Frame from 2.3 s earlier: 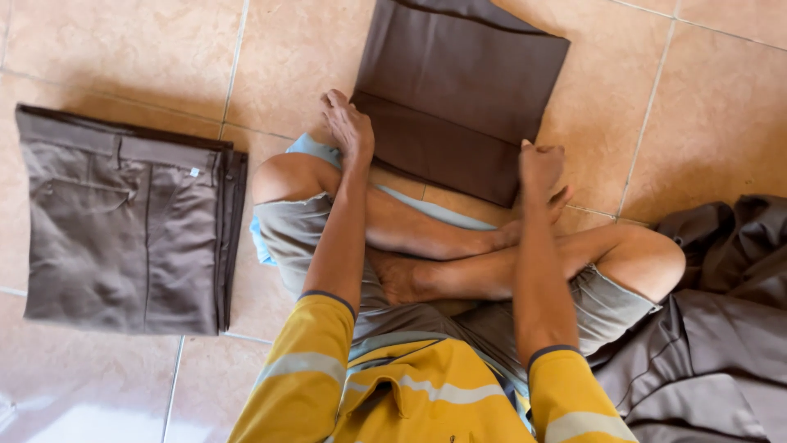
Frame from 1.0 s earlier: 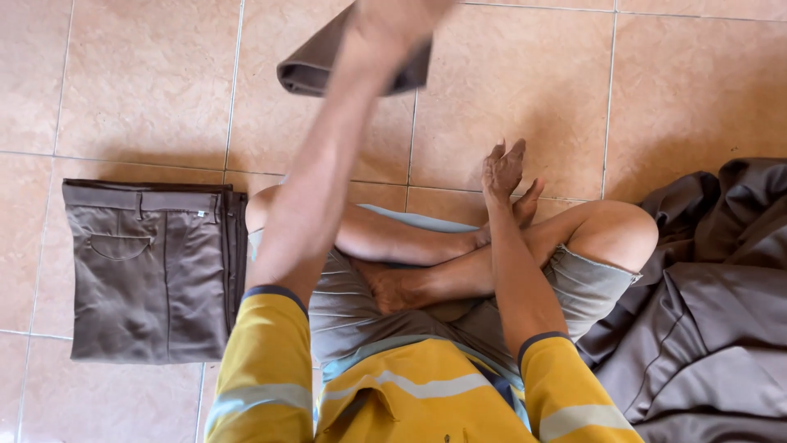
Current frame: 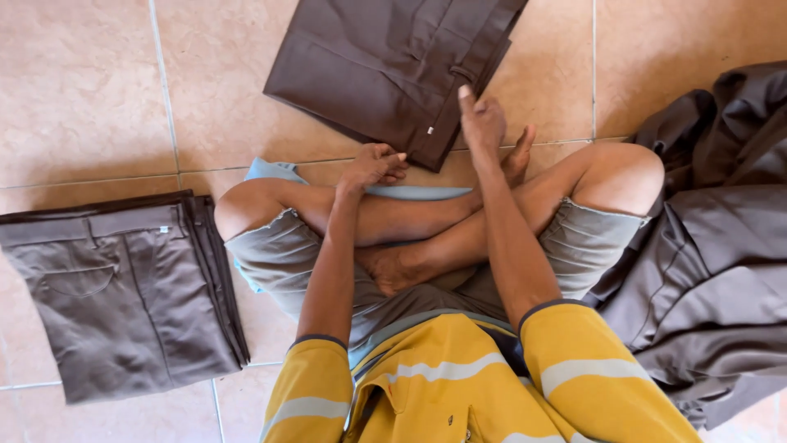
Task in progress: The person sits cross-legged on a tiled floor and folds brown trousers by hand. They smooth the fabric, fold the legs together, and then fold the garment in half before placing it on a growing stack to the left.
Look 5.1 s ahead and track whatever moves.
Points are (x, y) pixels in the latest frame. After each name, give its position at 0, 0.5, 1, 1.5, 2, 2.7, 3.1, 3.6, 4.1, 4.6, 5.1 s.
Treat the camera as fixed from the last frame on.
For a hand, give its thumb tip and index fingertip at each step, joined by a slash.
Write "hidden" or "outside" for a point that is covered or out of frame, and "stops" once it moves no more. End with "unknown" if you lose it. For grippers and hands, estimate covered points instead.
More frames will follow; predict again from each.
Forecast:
brown trousers: (400, 64) (396, 71) (398, 62) (403, 49) (422, 50) (421, 54) (421, 55) (419, 52) (390, 71) stops
left hand: (408, 157)/(403, 159) (402, 153)/(385, 153) (405, 154)/(401, 154) (316, 104)/(288, 105) (393, 162)/(388, 161) (293, 72)/(303, 66) (309, 60)/(301, 60) (447, 124)/(405, 81) (390, 112)/(358, 78) (397, 109)/(360, 69) (363, 100)/(325, 69)
right hand: (463, 93)/(477, 112) (444, 124)/(453, 134) (478, 109)/(487, 112) (449, 119)/(447, 109) (488, 106)/(497, 74) (423, 188)/(411, 172) (421, 189)/(412, 167) (428, 186)/(418, 183) (465, 97)/(486, 94) (434, 105)/(460, 71) (439, 100)/(464, 68)

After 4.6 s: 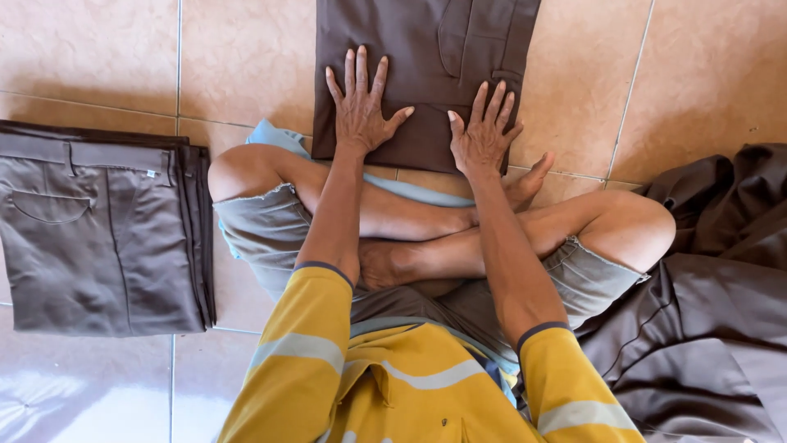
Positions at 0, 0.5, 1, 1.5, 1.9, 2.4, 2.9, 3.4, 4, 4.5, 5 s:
brown trousers: (424, 71) (411, 76) (415, 74) (419, 65) (395, 70) (328, 77) (382, 64) (384, 45) (386, 53) (371, 72) outside
left hand: (414, 107)/(385, 57) (382, 90)/(349, 49) (341, 76)/(298, 65) (339, 81)/(316, 72) (318, 76)/(304, 65) (251, 84)/(244, 95) (321, 105)/(288, 81) (323, 112)/(295, 80) (310, 60)/(283, 58) (307, 67)/(302, 62) outside
right hand: (452, 112)/(486, 84) (458, 109)/(491, 82) (505, 91)/(520, 107) (499, 85)/(523, 88) (503, 48)/(512, 55) (471, 20)/(492, 46) (460, 97)/(491, 57) (431, 112)/(452, 75) (477, 80)/(494, 84) (498, 58)/(510, 59) (174, 55)/(204, 44)

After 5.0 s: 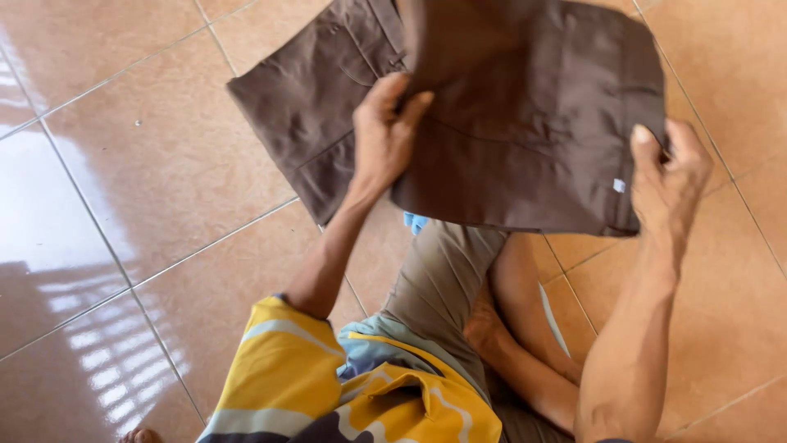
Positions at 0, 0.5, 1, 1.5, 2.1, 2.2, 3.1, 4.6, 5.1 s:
brown trousers: (529, 121) (337, 87) (343, 83) (350, 83) (353, 91) stops
left hand: (428, 96)/(419, 99) (278, 152)/(279, 159) (313, 149)/(291, 127) (318, 150)/(299, 130) (537, 203)/(536, 174) (610, 255)/(616, 220) outside outside (761, 416)/(751, 413)
right hand: (644, 131)/(648, 138) (438, 62)/(442, 48) (404, 78)/(422, 46) (409, 93)/(430, 58) (662, 292)/(710, 299) (700, 369)/(747, 386) outside outside outside

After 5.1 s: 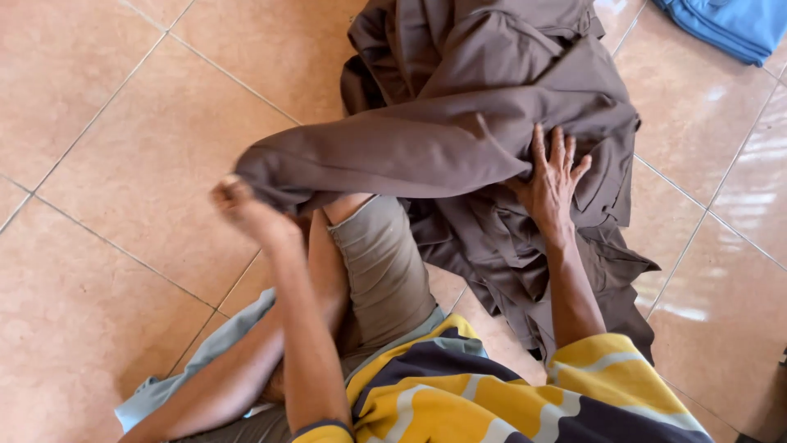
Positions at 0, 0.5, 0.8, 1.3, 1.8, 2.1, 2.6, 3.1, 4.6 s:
brown trousers: (467, 135) (445, 165) (371, 181) outside (39, 413) (47, 384) (97, 372) (120, 328) (152, 318)
left hand: (231, 179)/(237, 178) (411, 215)/(372, 174) (397, 258)/(340, 192) (189, 335)/(181, 335) (124, 360)/(97, 413) (139, 335)/(98, 403) (160, 366)/(164, 349) (161, 317)/(112, 309) (196, 249)/(167, 240)
right hand: (510, 186)/(543, 129) (465, 219)/(468, 171) (424, 175)/(422, 173) (57, 363)/outside (228, 308)/(198, 237) (226, 304)/(187, 287) (241, 420)/(211, 407) (239, 266)/(231, 232) (238, 302)/(255, 296)

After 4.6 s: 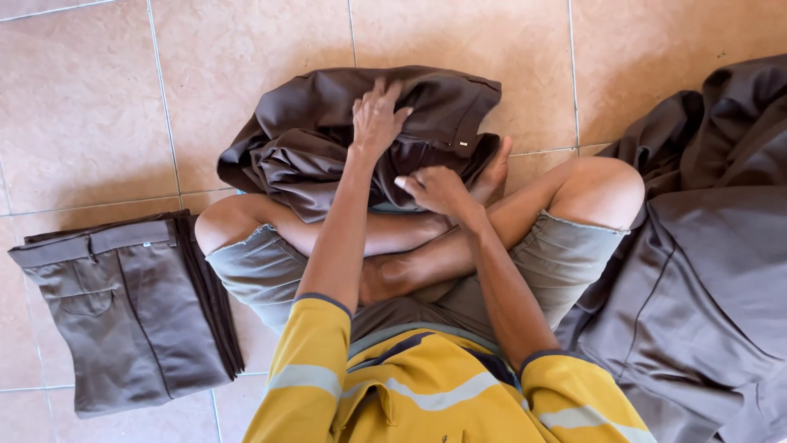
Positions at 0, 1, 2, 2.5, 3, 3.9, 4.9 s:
brown trousers: (363, 135) (344, 139) (342, 142) (351, 134) (357, 131) (353, 128) (345, 125)
left hand: (408, 110)/(399, 83) (404, 147)/(377, 97) (292, 120)/(299, 133) (286, 79)/(287, 106) (432, 109)/(436, 101) (434, 115)/(434, 93) (426, 83)/(410, 77)
right hand: (401, 180)/(407, 187) (439, 133)/(444, 127) (421, 209)/(428, 186) (425, 196)/(438, 199) (452, 178)/(434, 170) (470, 152)/(469, 134) (392, 185)/(390, 167)

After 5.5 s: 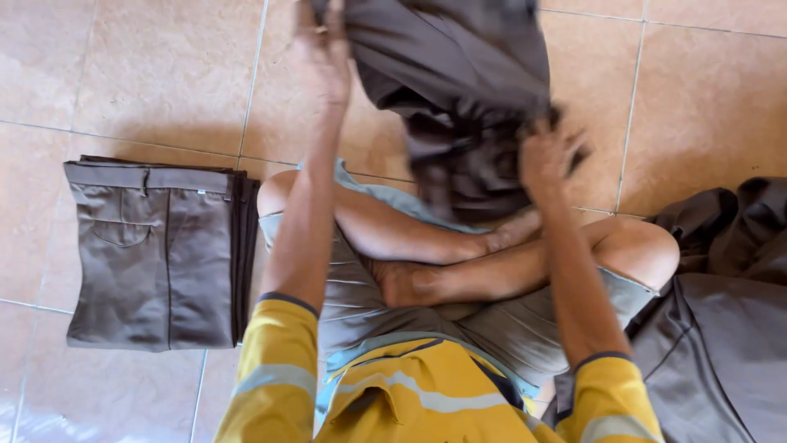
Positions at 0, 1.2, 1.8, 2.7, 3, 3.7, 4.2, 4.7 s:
brown trousers: (461, 98) (470, 124) (467, 140) (461, 139) (462, 145) (466, 141) (477, 129) (498, 115)
left hand: (342, 9)/(332, 8) (290, 122)/(282, 134) (291, 123)/(289, 131) (285, 127)/(286, 135) (282, 128)/(283, 138) (282, 129)/(280, 139) (288, 130)/(276, 140) (525, 146)/(531, 117)
right hand: (522, 149)/(520, 149) (556, 142)/(553, 139) (530, 192)/(520, 174) (543, 150)/(543, 139) (519, 164)/(518, 147) (556, 169)/(544, 156) (590, 148)/(573, 133) (574, 138)/(564, 123)

